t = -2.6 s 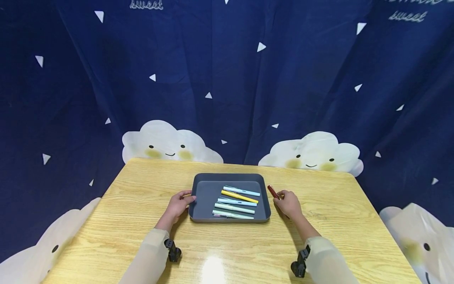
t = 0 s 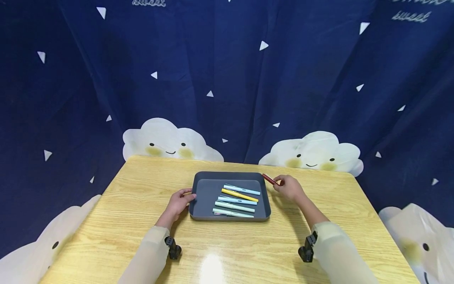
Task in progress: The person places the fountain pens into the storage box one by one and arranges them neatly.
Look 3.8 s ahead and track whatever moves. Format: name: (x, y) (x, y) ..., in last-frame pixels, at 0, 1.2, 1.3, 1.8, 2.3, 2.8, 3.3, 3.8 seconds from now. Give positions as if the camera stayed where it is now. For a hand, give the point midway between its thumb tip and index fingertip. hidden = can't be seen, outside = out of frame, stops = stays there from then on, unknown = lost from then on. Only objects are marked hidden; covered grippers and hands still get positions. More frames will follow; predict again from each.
dark red fountain pen: (273, 181) (258, 178) (256, 179) (251, 180) (245, 182) (239, 181) stops
right hand: (276, 183) (261, 180) (260, 181) (254, 182) (249, 184) (243, 183) (240, 185) (239, 184)

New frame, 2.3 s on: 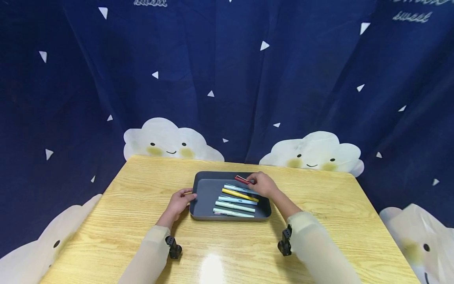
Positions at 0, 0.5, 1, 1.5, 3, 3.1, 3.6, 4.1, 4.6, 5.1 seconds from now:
dark red fountain pen: (245, 181) (240, 181) (237, 183) (236, 182) (237, 183) (237, 182) (238, 182) (237, 183) stops
right hand: (250, 183) (244, 183) (240, 184) stops

